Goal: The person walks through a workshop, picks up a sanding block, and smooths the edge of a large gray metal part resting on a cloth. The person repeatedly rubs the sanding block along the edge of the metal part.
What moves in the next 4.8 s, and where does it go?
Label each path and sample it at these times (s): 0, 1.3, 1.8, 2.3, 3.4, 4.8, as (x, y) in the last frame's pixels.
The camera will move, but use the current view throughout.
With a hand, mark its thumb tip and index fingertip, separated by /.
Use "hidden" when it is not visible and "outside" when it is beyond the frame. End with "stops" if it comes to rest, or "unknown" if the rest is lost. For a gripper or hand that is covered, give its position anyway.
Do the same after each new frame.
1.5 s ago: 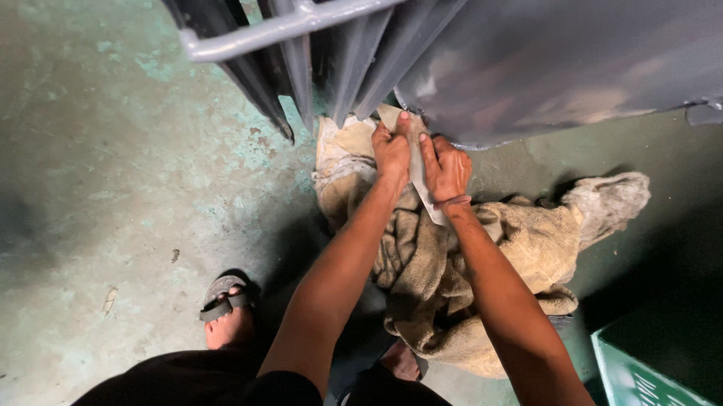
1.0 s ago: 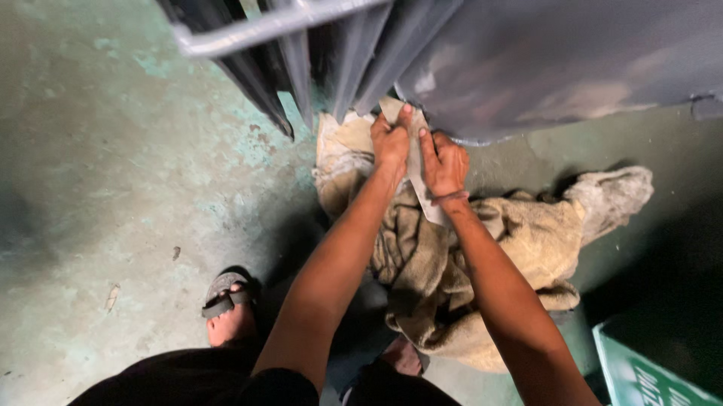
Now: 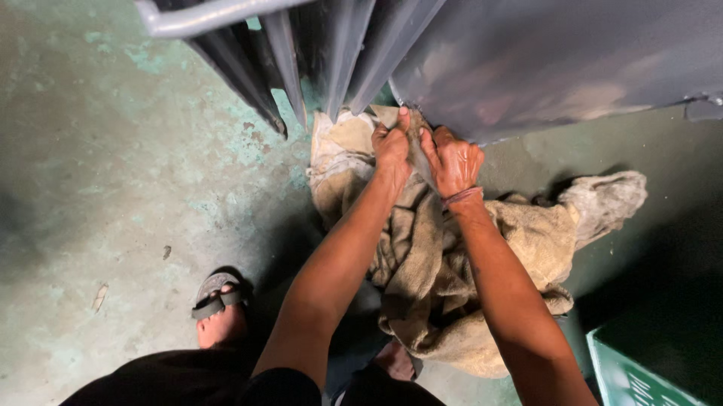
flat gray-brown sanding strip: (420, 159) (417, 189) (409, 198) (405, 200) (402, 201) (382, 190)
left hand: (404, 107)/(405, 113) (421, 115)/(424, 123) (424, 119)/(426, 127) (421, 119)/(424, 118) (424, 122)/(424, 122) (407, 119)/(405, 112)
right hand: (423, 134)/(437, 147) (431, 160)/(435, 176) (428, 165)/(428, 179) (424, 162)/(424, 177) (420, 171)/(421, 180) (398, 166)/(389, 169)

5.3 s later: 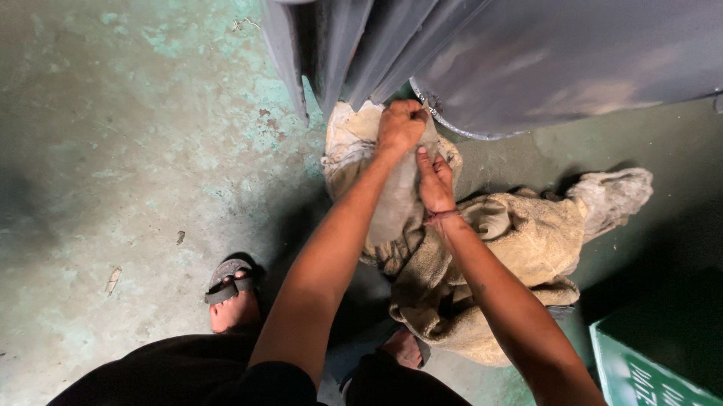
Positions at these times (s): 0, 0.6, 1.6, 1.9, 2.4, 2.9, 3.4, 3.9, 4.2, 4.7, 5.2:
flat gray-brown sanding strip: (399, 188) (415, 155) (401, 191) (399, 187) (388, 197) (338, 169) (322, 184) hidden hidden hidden hidden
left hand: (424, 108)/(421, 104) (408, 96)/(399, 112) (421, 115)/(426, 115) (416, 105)/(414, 100) (415, 125)/(407, 116) (410, 130)/(403, 125) (379, 156)/(381, 146) (378, 143)/(390, 127) (395, 130)/(406, 115) (400, 108)/(402, 94) (414, 101)/(410, 114)
right hand: (422, 147)/(413, 155) (428, 122)/(415, 144) (421, 155)/(419, 180) (413, 150)/(413, 172) (394, 165)/(397, 162) (380, 194)/(392, 183) (390, 215)/(404, 200) (396, 213)/(409, 205) (393, 211)/(407, 205) (391, 216)/(405, 209) (388, 216)/(404, 209)

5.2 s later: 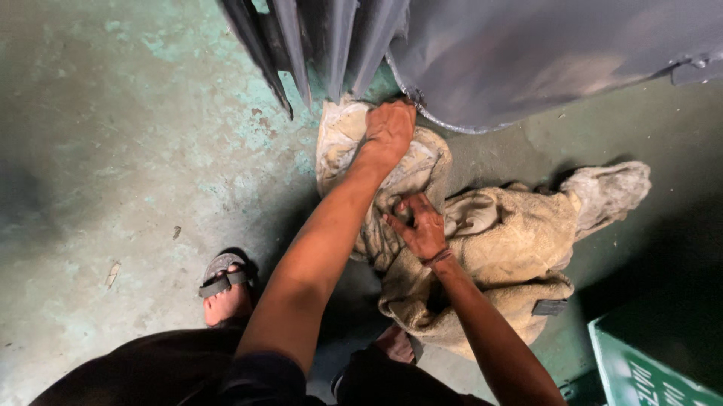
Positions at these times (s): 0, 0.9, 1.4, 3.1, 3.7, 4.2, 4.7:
flat gray-brown sanding strip: hidden hidden hidden (421, 186) (420, 188) (395, 196) (399, 207)
left hand: (411, 104)/(408, 117) (417, 117)/(418, 123) (411, 116)/(413, 110) (432, 90)/(426, 78) (425, 90)/(420, 78) (411, 105)/(413, 92) (420, 119)/(423, 106)
right hand: (387, 217)/(403, 210) (386, 219)/(404, 211) (384, 200)/(400, 189) (419, 147)/(430, 158) (414, 145)/(422, 150) (401, 169)/(411, 175) (401, 180)/(415, 191)

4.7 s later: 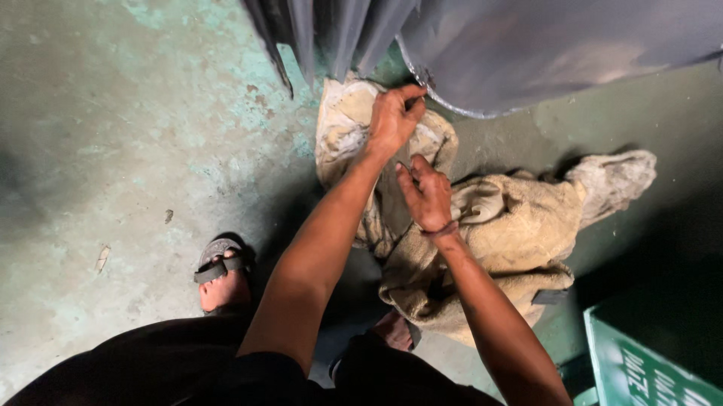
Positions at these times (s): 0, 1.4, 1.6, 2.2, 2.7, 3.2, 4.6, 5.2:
flat gray-brown sanding strip: (394, 194) (411, 193) (411, 173) (414, 128) (413, 137) (417, 138) (425, 137) (425, 138)
left hand: (419, 100)/(422, 85) (420, 92)/(421, 78) (419, 89)/(418, 74) (408, 87)/(408, 86) (405, 88)/(410, 89) (409, 83)/(408, 87) stops
right hand: (398, 165)/(411, 177) (410, 162)/(423, 174) (410, 164)/(421, 160) (426, 104)/(422, 125) (418, 109)/(421, 132) (420, 99)/(418, 119) (430, 105)/(439, 127) (429, 106)/(435, 127)

